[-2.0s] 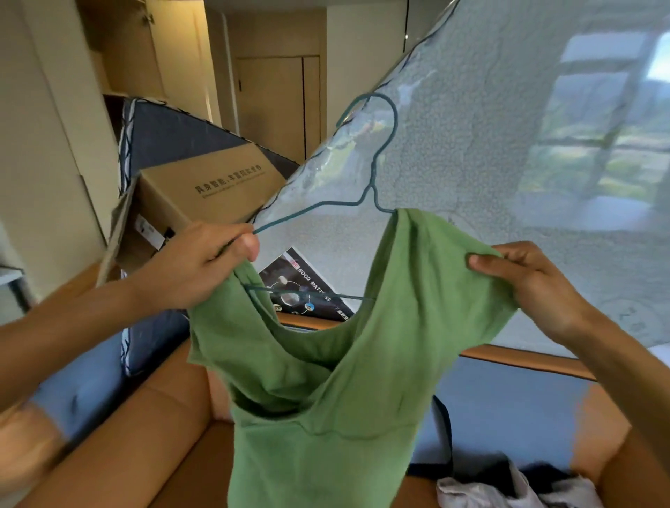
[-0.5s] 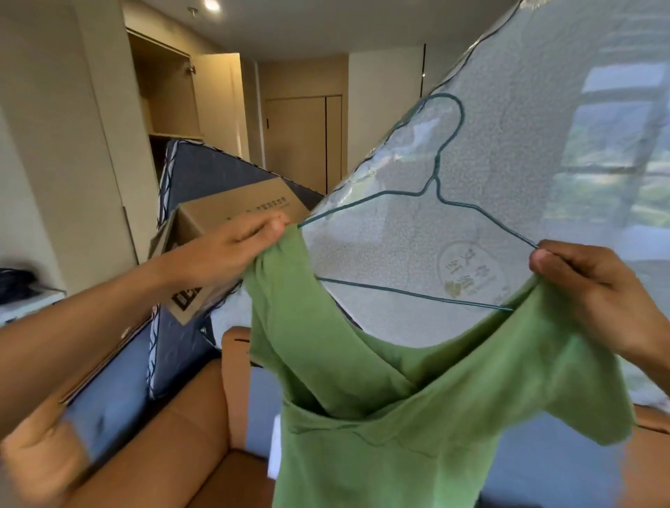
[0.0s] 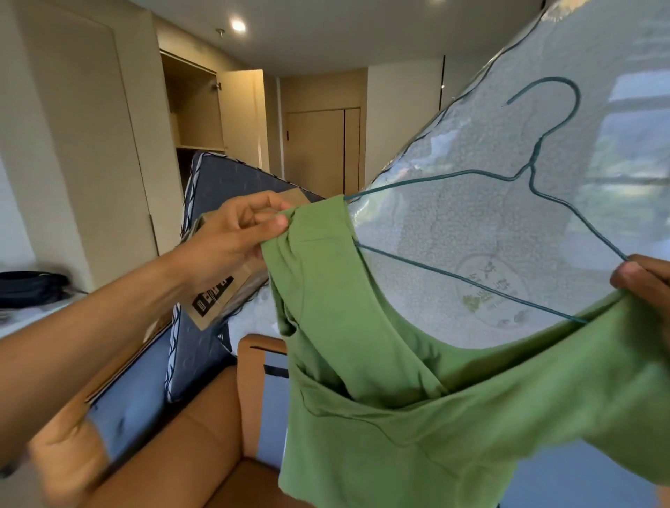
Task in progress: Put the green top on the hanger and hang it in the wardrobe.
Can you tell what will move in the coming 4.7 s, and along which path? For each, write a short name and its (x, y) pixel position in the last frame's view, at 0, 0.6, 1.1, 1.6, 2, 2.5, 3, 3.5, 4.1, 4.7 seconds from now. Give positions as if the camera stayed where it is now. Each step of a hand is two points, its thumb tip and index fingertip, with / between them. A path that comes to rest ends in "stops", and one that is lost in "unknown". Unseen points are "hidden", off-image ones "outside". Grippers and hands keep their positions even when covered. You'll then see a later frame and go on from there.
green short-sleeved top: (419, 435) (443, 445) (472, 456) (484, 477) outside outside hidden hidden outside outside
teal wire hanger: (527, 183) (497, 210) (472, 230) (472, 226) (378, 261) outside hidden hidden outside outside
left hand: (290, 219)/(297, 226) (329, 235)/(326, 248) (371, 257)/(356, 275) (357, 252)/(335, 277) (246, 307)/(225, 343) outside unknown
right hand: (641, 259)/(623, 292) (596, 278)/(617, 316) (580, 277)/(624, 311) (599, 301)/(610, 312) (513, 335)/(574, 345) (175, 446)/(227, 458) outside unknown

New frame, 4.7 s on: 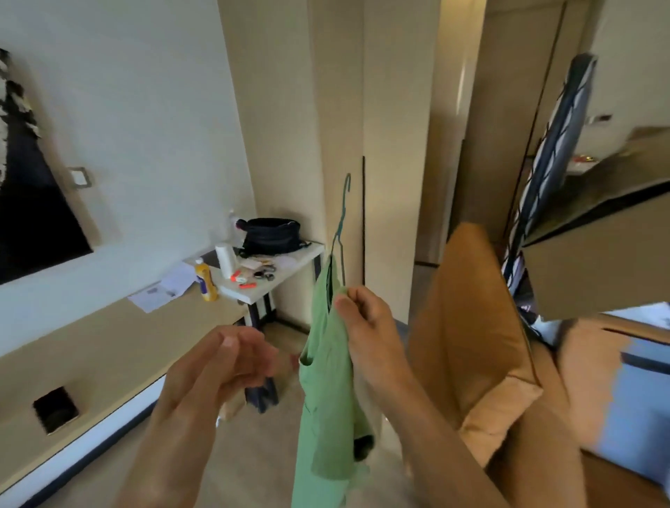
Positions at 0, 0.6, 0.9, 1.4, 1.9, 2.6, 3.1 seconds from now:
green short-sleeved top: (329, 403) (335, 267) (341, 228) (368, 222) (382, 216) (400, 215) (393, 228)
teal wire hanger: (338, 243) (347, 180) (337, 157) (347, 129) (386, 114) (419, 116) (379, 123)
left hand: (240, 331)/(263, 345) (287, 214)/(298, 222) (315, 212)/(321, 217) (375, 231)/(384, 238) (360, 246)/(377, 268) (385, 219)/(390, 229) (393, 269)/(385, 269)
right hand: (333, 292)/(345, 318) (350, 212)/(350, 224) (355, 182)/(355, 190) (362, 158)/(362, 163) (402, 148)/(392, 152) (426, 144)/(432, 149) (397, 156)/(389, 158)

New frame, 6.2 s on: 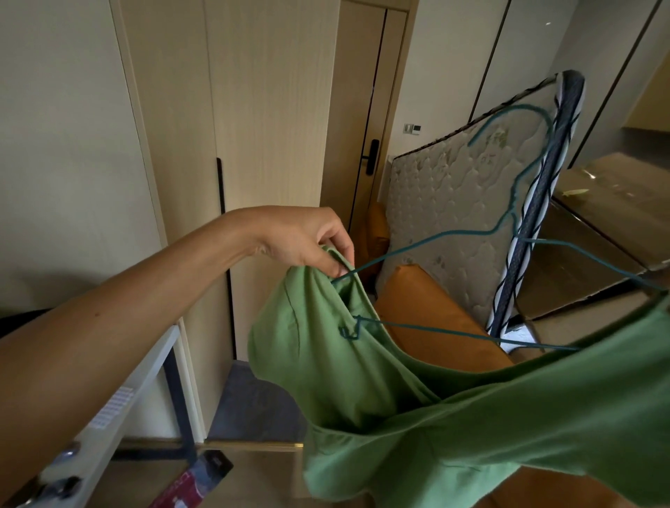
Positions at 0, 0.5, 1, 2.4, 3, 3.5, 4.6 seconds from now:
green short-sleeved top: (440, 429) (448, 435) (405, 460) (349, 321) (387, 226) (382, 197) (348, 149)
teal wire hanger: hidden hidden (396, 273) (324, 171) (383, 119) (376, 115) (343, 107)
left hand: (342, 277)/(348, 283) (304, 315)/(324, 303) (368, 264)/(372, 265) (322, 173)/(313, 190) (349, 139)/(350, 146) (359, 143)/(360, 147) (348, 120)/(347, 123)

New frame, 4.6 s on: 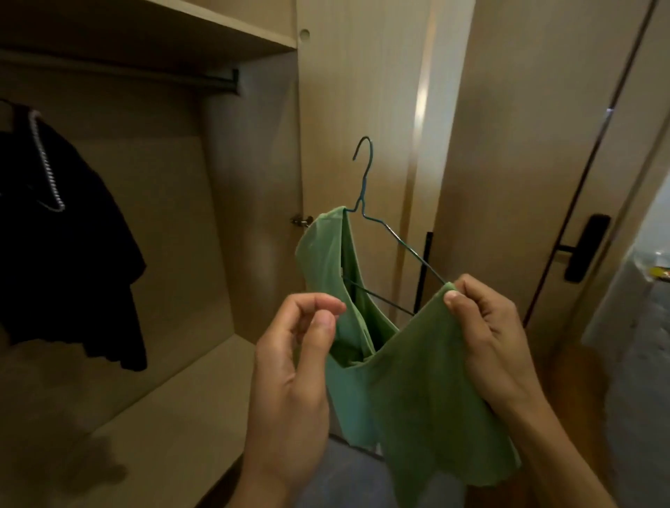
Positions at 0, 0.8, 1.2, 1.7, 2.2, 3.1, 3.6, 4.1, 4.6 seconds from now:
green short-sleeved top: (403, 377) (227, 189) (200, 158) (196, 163) (191, 176) (185, 176) (195, 173) (195, 173) (188, 205)
teal wire hanger: (361, 215) (177, 102) (128, 77) (121, 84) (122, 100) (121, 103) (130, 104) (130, 104) (128, 110)
left hand: (337, 309)/(356, 309) (196, 150)/(209, 161) (177, 120)/(197, 130) (172, 124)/(184, 141) (173, 130)/(189, 148) (182, 152)/(193, 168) (185, 153)/(197, 168) (190, 161)/(203, 171) (166, 164)/(168, 164)
right hand: (452, 287)/(450, 319) (227, 134)/(238, 148) (170, 98)/(172, 114) (160, 100)/(154, 109) (155, 122)/(158, 129) (154, 149)/(163, 148) (165, 110)/(172, 128) (178, 144)/(163, 137) (163, 153)/(165, 152)

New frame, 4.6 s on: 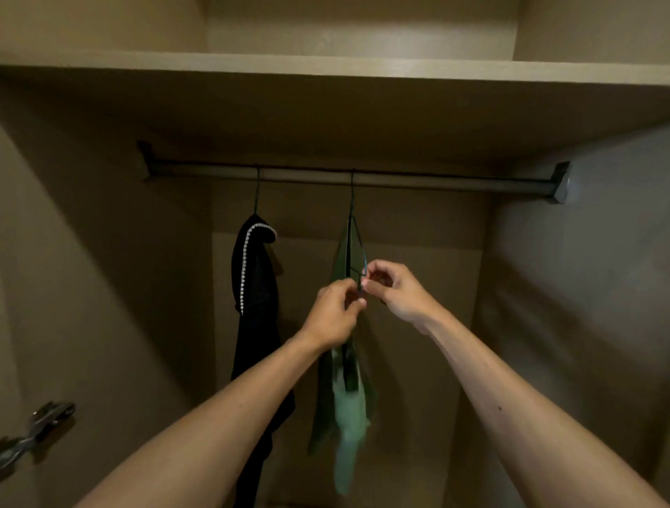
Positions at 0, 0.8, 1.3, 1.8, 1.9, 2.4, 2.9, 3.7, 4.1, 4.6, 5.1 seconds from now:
green short-sleeved top: (345, 382) outside outside outside outside outside outside outside outside outside outside
teal wire hanger: (352, 225) (333, 242) stops
left hand: (363, 300)/(366, 302) (332, 384)/(328, 377) outside outside outside outside (325, 494)/(331, 490) outside outside outside (215, 489)/(224, 505)
right hand: (363, 286)/(363, 286) (395, 387)/(400, 376) outside outside outside outside (354, 493)/(348, 482) (247, 507)/outside (254, 405)/(299, 417) (441, 397)/(451, 380) (577, 425)/(608, 376)

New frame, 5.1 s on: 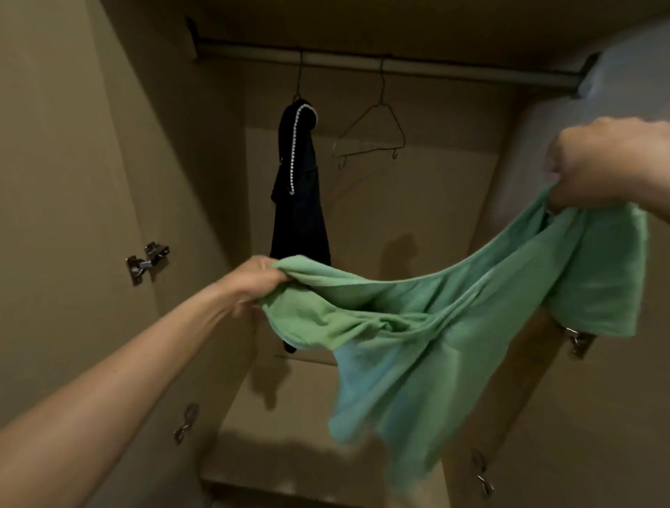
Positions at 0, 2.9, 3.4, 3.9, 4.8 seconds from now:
green short-sleeved top: (434, 351) (282, 305) (302, 303) (282, 302) (270, 304)
teal wire hanger: (379, 115) hidden hidden (415, 196) (413, 177)
left hand: (292, 278)/(298, 287) (281, 163)/(283, 143) (310, 151)/(329, 125) (327, 142)/(342, 140) (258, 112)/(287, 112)

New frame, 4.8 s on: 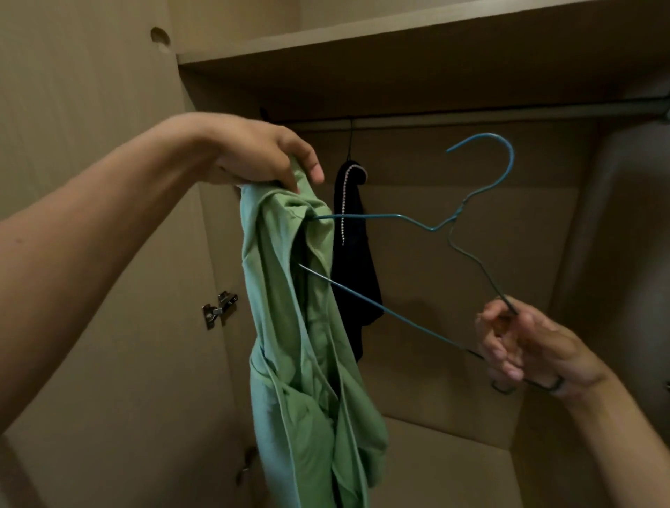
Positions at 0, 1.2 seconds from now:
green short-sleeved top: (309, 361) (339, 361)
teal wire hanger: (448, 236) (400, 152)
left hand: (296, 190)/(322, 187) (345, 157)/(333, 187)
right hand: (492, 311)/(463, 308) (456, 306)/(446, 316)

